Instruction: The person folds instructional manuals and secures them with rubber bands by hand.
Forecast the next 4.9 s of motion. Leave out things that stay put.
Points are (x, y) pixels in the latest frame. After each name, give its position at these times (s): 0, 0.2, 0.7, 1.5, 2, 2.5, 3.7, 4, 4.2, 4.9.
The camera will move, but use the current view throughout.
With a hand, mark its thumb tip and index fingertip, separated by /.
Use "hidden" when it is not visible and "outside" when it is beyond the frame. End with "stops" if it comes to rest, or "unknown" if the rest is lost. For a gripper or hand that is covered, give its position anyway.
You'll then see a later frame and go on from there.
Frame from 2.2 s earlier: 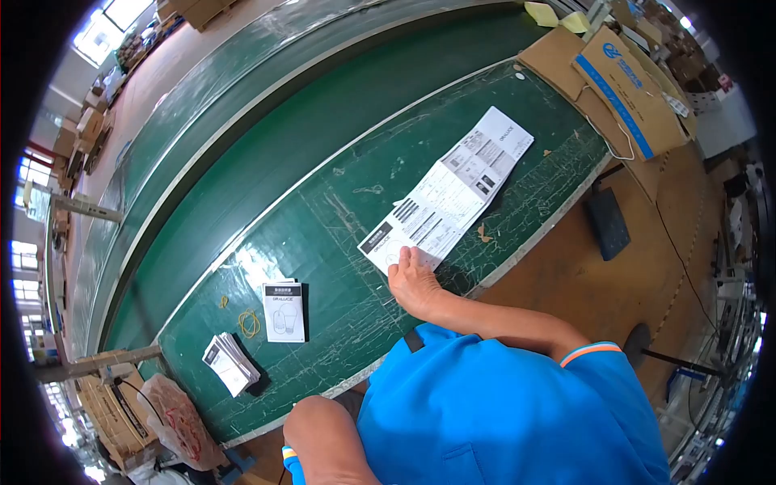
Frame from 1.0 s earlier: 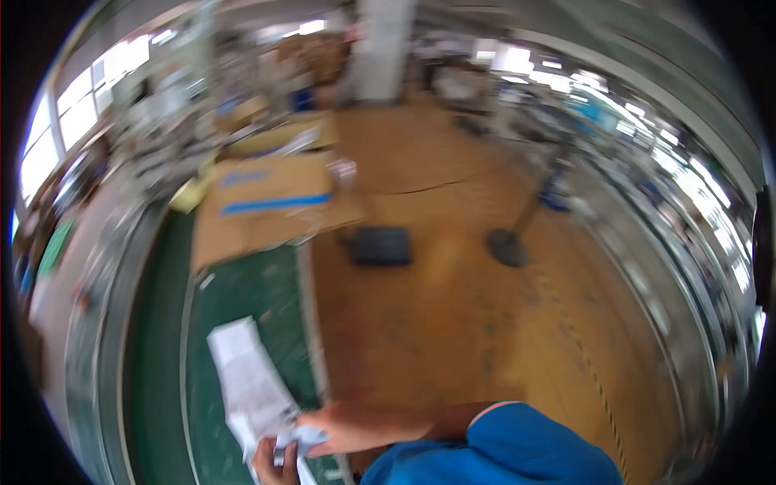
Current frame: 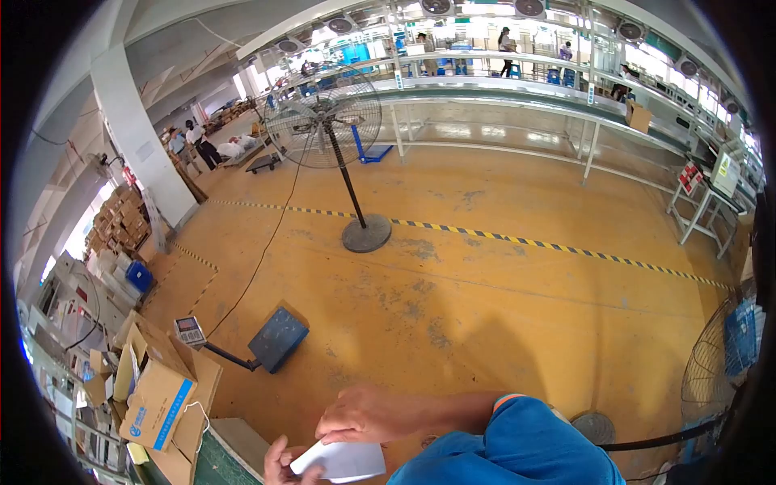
white printed instruction manual: (344, 461) (339, 440) (334, 387) (286, 431) (269, 455) (282, 479) outside (275, 482) stops
left hand: (315, 462)/(296, 446) (345, 469)/(326, 444) (339, 465)/(333, 460) (289, 442)/(291, 433) (254, 465)/(272, 454) (265, 476)/(270, 478) outside/(257, 484) outside/(257, 484) outside/(256, 483) (255, 484)/(254, 478)
right hand: (328, 444)/(328, 435) (322, 414)/(321, 407) (322, 311)/(332, 304) (310, 451)/(302, 446) (297, 464)/(286, 456) (272, 463)/(264, 458) (269, 457)/(263, 447) (270, 457)/(272, 452) (270, 453)/(272, 450) (270, 447)/(271, 445)

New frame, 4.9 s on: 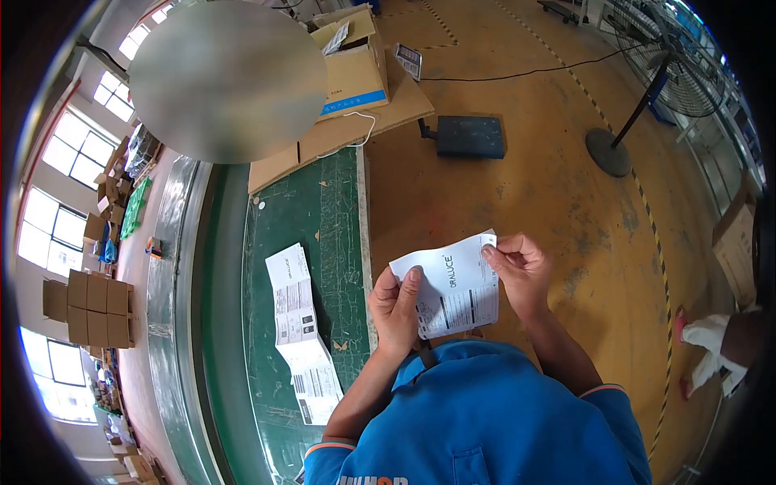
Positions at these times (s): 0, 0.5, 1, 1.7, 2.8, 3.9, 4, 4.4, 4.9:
white printed instruction manual: (450, 286) (455, 300) (486, 302) (454, 264) (404, 285) (428, 294) (429, 292) (426, 286) (412, 279)
left hand: (413, 271)/(419, 263) (429, 270)/(435, 269) (478, 279)/(479, 266) (409, 294)/(403, 280) (368, 315)/(337, 306) (409, 308)/(412, 288) (410, 307)/(411, 287) (406, 299)/(403, 279) (397, 291)/(397, 275)
right hand: (487, 251)/(494, 252) (493, 261)/(512, 218) (504, 277)/(508, 270) (504, 228)/(509, 231) (462, 260)/(464, 262) (480, 260)/(481, 265) (479, 260)/(482, 264) (476, 259)/(482, 263) (451, 271)/(459, 271)

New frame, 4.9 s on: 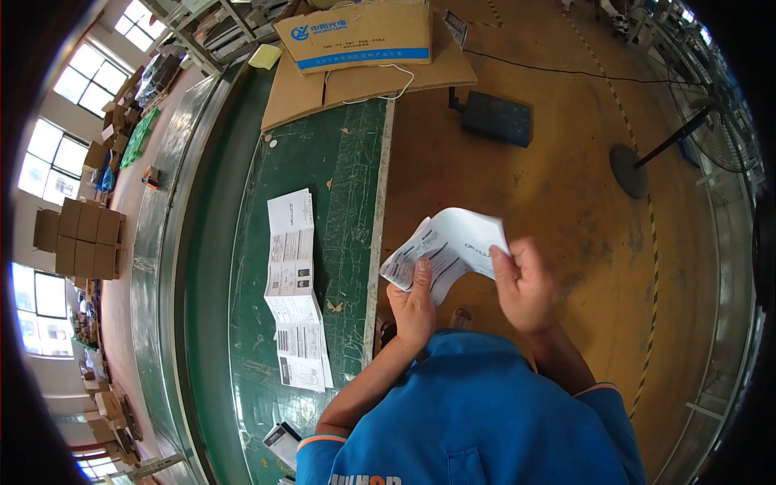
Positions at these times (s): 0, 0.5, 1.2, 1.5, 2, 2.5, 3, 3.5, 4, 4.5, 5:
white printed instruction manual: (444, 252) (430, 238) (430, 231) (413, 246) (428, 256) (453, 263) (456, 268) (459, 278) (459, 286) stops
left hand: (422, 262)/(423, 244) (428, 261)/(438, 243) (420, 252)/(448, 233) (395, 242)/(410, 231) (408, 254)/(418, 237) (437, 270)/(445, 256) (445, 274)/(458, 264) (446, 281)/(459, 267) (448, 286)/(461, 281) (455, 292)/(466, 281) (456, 290)/(463, 273)
right hand: (492, 252)/(499, 254) (441, 270)/(448, 264) (439, 278)/(439, 258) (500, 458)/(485, 443) outside (490, 261)/(488, 255) (485, 264)/(483, 257) (489, 266)/(488, 261) (489, 272)/(495, 271) (484, 264)/(489, 256) (480, 259)/(484, 253)

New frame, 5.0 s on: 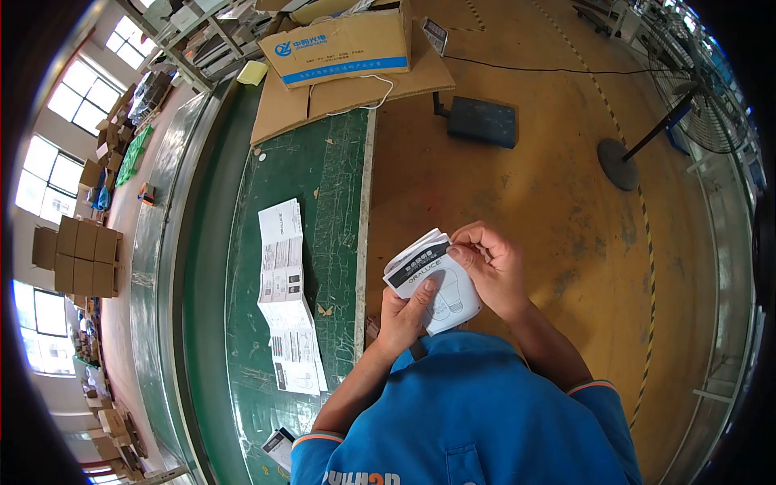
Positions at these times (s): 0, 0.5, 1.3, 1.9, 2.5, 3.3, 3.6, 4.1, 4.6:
white printed instruction manual: (433, 280) (441, 280) (474, 275) (436, 257) (435, 260) (433, 257) (434, 260) (454, 252) (437, 231)
left hand: (429, 281)/(437, 266) (438, 284)/(446, 264) (463, 276)/(472, 264) (428, 259)/(432, 240) (412, 250)/(432, 239) (416, 251)/(421, 237) (416, 253)/(424, 241) (436, 257)/(411, 222) (403, 258)/(397, 246)
right hand: (451, 249)/(454, 244) (462, 250)/(464, 242) (477, 250)/(449, 243) (464, 242)/(466, 234) (466, 231)/(458, 229) (471, 247)/(441, 244) (470, 252)/(442, 256) (472, 249)/(466, 245) (506, 226)/(505, 228)

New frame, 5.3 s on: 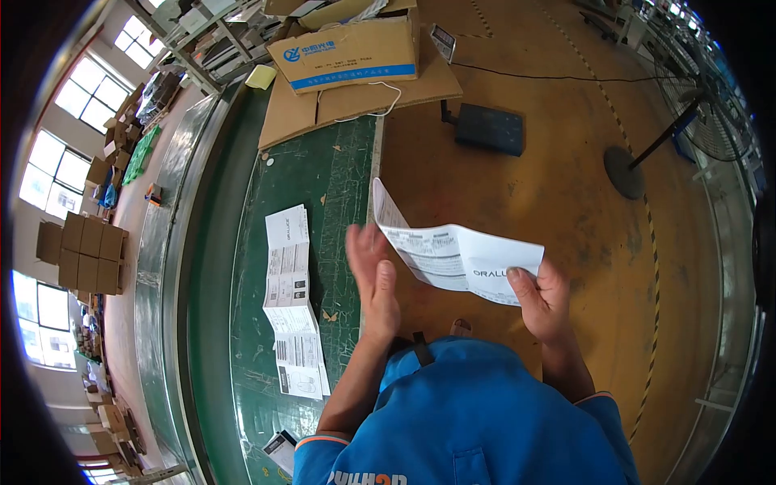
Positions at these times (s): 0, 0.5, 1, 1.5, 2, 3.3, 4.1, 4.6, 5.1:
white printed instruction manual: (451, 255) (459, 273) (455, 274) (441, 268) (448, 263) (471, 280) (442, 259) (435, 262) (445, 267)
left hand: (387, 260)/(352, 228) (424, 284)/(423, 251) (425, 275)/(438, 265) (430, 277)/(435, 261) (422, 280)/(424, 261) (444, 288)/(440, 259) (451, 289)/(452, 257) (456, 290)/(455, 243) (443, 285)/(452, 237)
right hand: (515, 270)/(506, 256) (514, 279)/(501, 263) (508, 276)/(502, 269) (485, 296)/(485, 270) (488, 281)/(484, 255) (507, 275)/(500, 261) (470, 284)/(475, 242) (458, 296)/(458, 256) (450, 309)/(443, 281)

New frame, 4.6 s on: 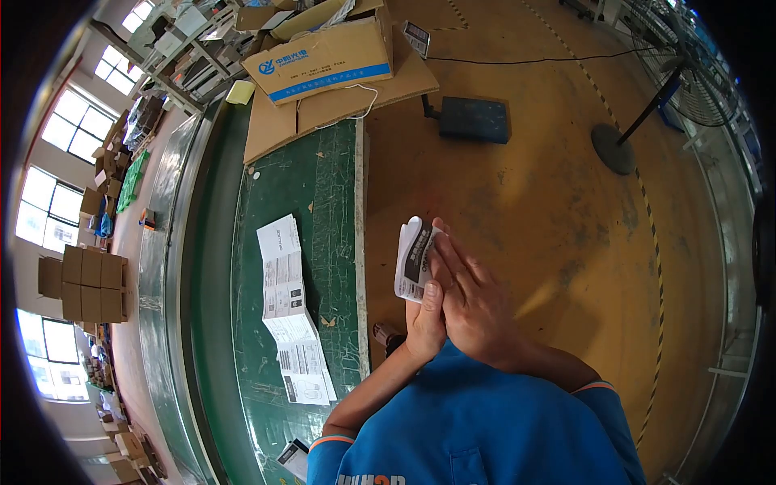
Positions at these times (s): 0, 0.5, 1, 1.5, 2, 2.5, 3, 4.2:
white printed instruction manual: (416, 257) (426, 262) (411, 265) (419, 285) (420, 280) (420, 282) (431, 284) (422, 279)
left hand: (438, 284)/(436, 237) (425, 280)/(431, 231) (403, 278)/(414, 236) (401, 285)/(423, 249) (401, 277)/(422, 239) (404, 282)/(428, 243) (415, 282)/(437, 244) (398, 278)/(404, 270)
right hand: (443, 289)/(439, 249) (436, 303)/(426, 276) (425, 315)/(413, 285) (473, 267)/(473, 255) (470, 296)/(474, 278) (470, 302)/(475, 282) (475, 300)/(478, 286) (438, 282)/(425, 272)

